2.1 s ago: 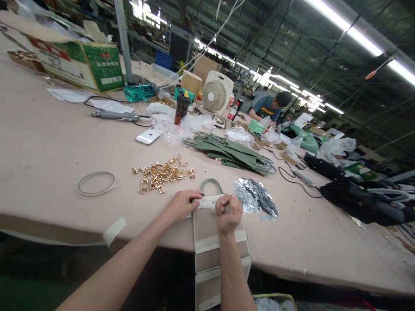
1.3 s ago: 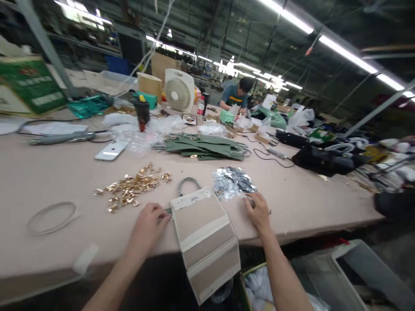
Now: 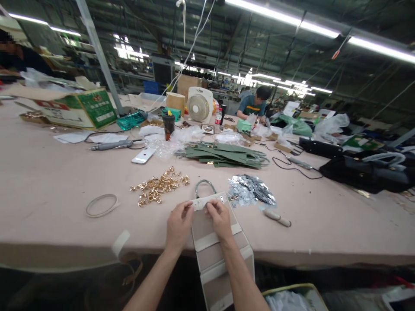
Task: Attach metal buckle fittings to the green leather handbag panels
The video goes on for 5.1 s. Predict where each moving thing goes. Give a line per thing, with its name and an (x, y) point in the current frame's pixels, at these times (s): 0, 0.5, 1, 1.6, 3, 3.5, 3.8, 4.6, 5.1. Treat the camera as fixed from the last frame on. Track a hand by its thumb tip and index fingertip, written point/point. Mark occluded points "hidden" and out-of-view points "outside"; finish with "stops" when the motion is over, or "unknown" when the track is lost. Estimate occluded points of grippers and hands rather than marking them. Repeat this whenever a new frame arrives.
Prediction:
green handbag panel with beige backing: (219, 251) (219, 249) (220, 245) (222, 244) (204, 213) (221, 243) (221, 240) (221, 237) (220, 242)
tape-wrapped hand tool: (277, 218) (277, 218) (277, 218) (273, 213) hidden (209, 197) (204, 198) (199, 199) (199, 188)
small silver backing plate: (204, 207) (192, 205) stops
right hand: (208, 205)/(206, 206) (198, 205)/(196, 206) (198, 206)/(196, 200) (266, 211)/(268, 205) unknown

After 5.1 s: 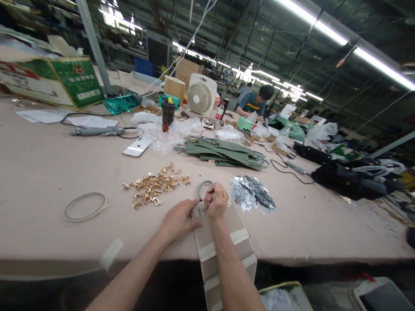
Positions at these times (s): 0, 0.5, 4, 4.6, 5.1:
green handbag panel with beige backing: (225, 251) (225, 250) (223, 264) stops
tape-wrapped hand tool: (211, 196) (200, 201) (289, 212) stops
left hand: (201, 223)/(200, 203) (200, 220)/(198, 212) (77, 276)/(83, 271) (132, 269)/(133, 274) (237, 268)/(237, 272)
right hand: (217, 184)/(209, 193) (202, 186)/(197, 197) outside/(226, 291) (218, 308)/(212, 296) (254, 275)/(251, 257)

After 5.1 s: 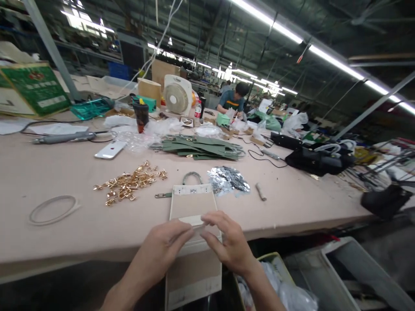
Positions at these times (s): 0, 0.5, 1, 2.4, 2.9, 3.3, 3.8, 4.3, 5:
masking tape roll: hidden hidden hidden (170, 249) (170, 263) (167, 266) (162, 270) (167, 252) (167, 250)
left hand: (192, 233)/(195, 238) (203, 235)/(209, 238) (197, 215)/(199, 224) (185, 208)/(189, 206) (187, 211)/(183, 196) (189, 216)/(191, 196) (195, 221)/(198, 229) (182, 206)/(184, 212) (181, 208)/(185, 210)
right hand: (205, 235)/(201, 221) (209, 236)/(205, 238) (209, 233)/(203, 237) (204, 192)/(203, 184) (207, 182)/(206, 179) (193, 219)/(188, 210) (198, 221)/(196, 222) (199, 193)/(198, 195) (192, 188)/(191, 190)

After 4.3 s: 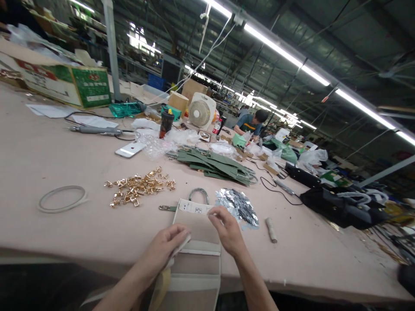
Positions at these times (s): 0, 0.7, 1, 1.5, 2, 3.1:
masking tape roll: (160, 288) (160, 283) (161, 280) (166, 273) outside (148, 307)
left hand: (188, 230)/(188, 237) (186, 232)/(188, 234) (185, 232)/(187, 233) (189, 235)/(190, 228) (184, 246)/(189, 216) (186, 253)/(185, 267)
right hand: (209, 219)/(207, 220) (199, 208)/(198, 210) (198, 210)/(197, 204) (201, 205)/(197, 204) (205, 216)/(202, 212) (190, 256)/(188, 259)

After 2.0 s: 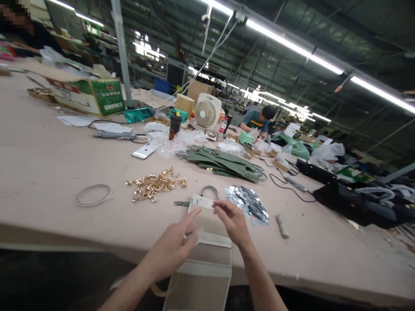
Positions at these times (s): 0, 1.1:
masking tape roll: (160, 287) (172, 283)
left hand: (199, 234)/(201, 209) (201, 240)/(201, 253)
right hand: (216, 208)/(213, 205) (204, 243)/(202, 246)

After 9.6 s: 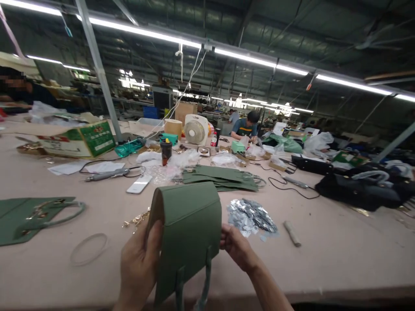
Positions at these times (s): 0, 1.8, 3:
green handbag panel with handles: (188, 233) hidden (220, 304)
left hand: (159, 224)/(163, 216) (146, 245)/(150, 239) unknown

